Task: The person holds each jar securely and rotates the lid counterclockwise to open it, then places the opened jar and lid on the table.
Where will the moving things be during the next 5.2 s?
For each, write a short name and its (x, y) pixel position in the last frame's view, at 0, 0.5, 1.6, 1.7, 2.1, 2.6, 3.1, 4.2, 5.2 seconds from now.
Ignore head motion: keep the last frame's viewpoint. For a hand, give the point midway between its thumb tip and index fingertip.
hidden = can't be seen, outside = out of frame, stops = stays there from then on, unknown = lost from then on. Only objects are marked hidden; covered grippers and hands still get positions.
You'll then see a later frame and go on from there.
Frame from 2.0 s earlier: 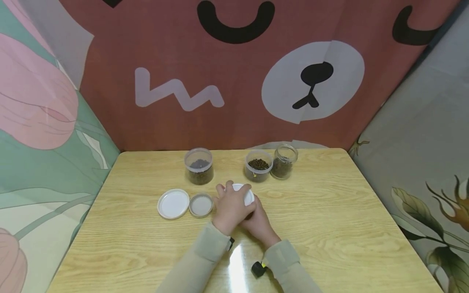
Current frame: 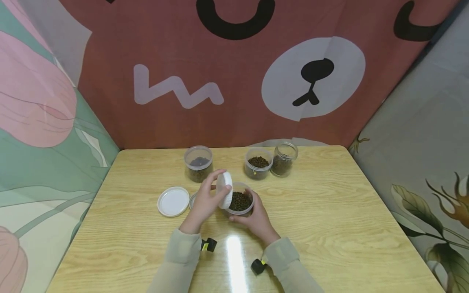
white plastic lid: (224, 190) (212, 195) (199, 220) (198, 223) (198, 225) (196, 231) (196, 232) (196, 232) (189, 229)
left hand: (229, 179) (215, 186) (199, 218) (198, 222) (197, 227) (197, 234) (196, 236) (195, 236) (215, 216)

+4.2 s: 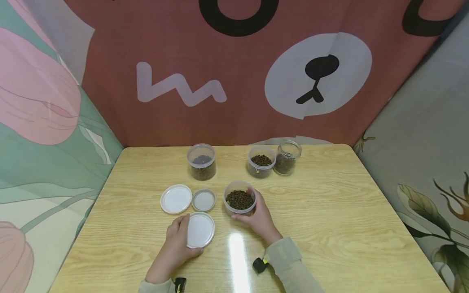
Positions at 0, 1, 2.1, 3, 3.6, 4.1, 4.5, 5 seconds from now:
white plastic lid: (198, 230) (186, 226) stops
short plastic jar of coffee beans: (240, 200) (240, 200) (239, 200) (238, 193) (233, 180) (232, 172) (231, 166) (232, 163)
left hand: (197, 234) (217, 215) (236, 199) (233, 193) (229, 178) (226, 170) (227, 167) (227, 164)
right hand: (242, 201) (242, 201) (245, 201) (244, 196) (239, 185) (239, 176) (239, 170) (240, 167)

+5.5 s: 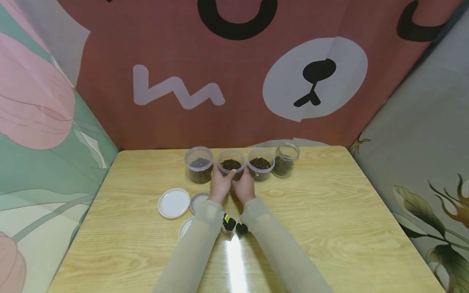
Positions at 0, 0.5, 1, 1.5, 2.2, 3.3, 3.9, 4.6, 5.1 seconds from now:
tall clear jar of coffee beans: (199, 168) (199, 168) (199, 168) (199, 168) (200, 168) (200, 169) (205, 173) (224, 190) (234, 196)
translucent plastic lid: (199, 159) (199, 159) (199, 159) (199, 159) (199, 159) (199, 161) (205, 167) (223, 184) (234, 190)
left hand: (227, 165) (227, 166) (229, 168) (218, 172) (193, 162) (197, 164) (203, 170) (221, 188) (232, 196)
right hand: (240, 170) (240, 173) (238, 174) (221, 174) (211, 170) (207, 169) (215, 175) (234, 194) (245, 202)

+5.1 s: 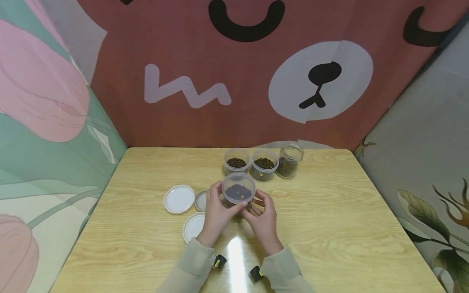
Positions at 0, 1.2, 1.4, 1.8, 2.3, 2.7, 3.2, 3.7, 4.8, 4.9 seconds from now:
tall clear jar of coffee beans: (239, 194) (242, 200) (242, 200) (242, 199) (242, 199) (245, 202) stops
left hand: (236, 193) (240, 198) (240, 198) (241, 197) (241, 197) (256, 195) (260, 198) stops

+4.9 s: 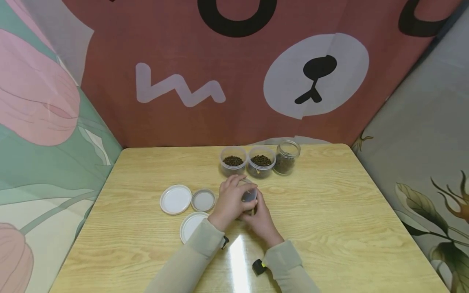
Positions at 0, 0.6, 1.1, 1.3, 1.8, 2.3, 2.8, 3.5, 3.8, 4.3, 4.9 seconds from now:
left hand: (259, 194) (258, 189) (258, 192) (255, 196) (257, 194) (256, 186) (257, 198) (256, 186) (256, 185) (256, 183) (251, 177)

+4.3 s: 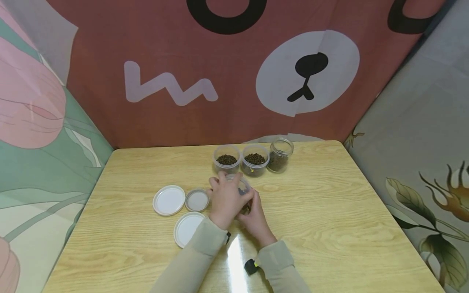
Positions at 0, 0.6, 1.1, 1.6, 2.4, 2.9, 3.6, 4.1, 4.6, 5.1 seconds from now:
translucent plastic lid: (235, 189) (232, 186) (227, 183) (217, 187) (187, 195) (172, 208) (151, 218) (148, 228) (154, 232) (156, 232)
left hand: (250, 182) (245, 176) (235, 172) (220, 173) (193, 186) (169, 194) (146, 202) (140, 209) (146, 214) (145, 217)

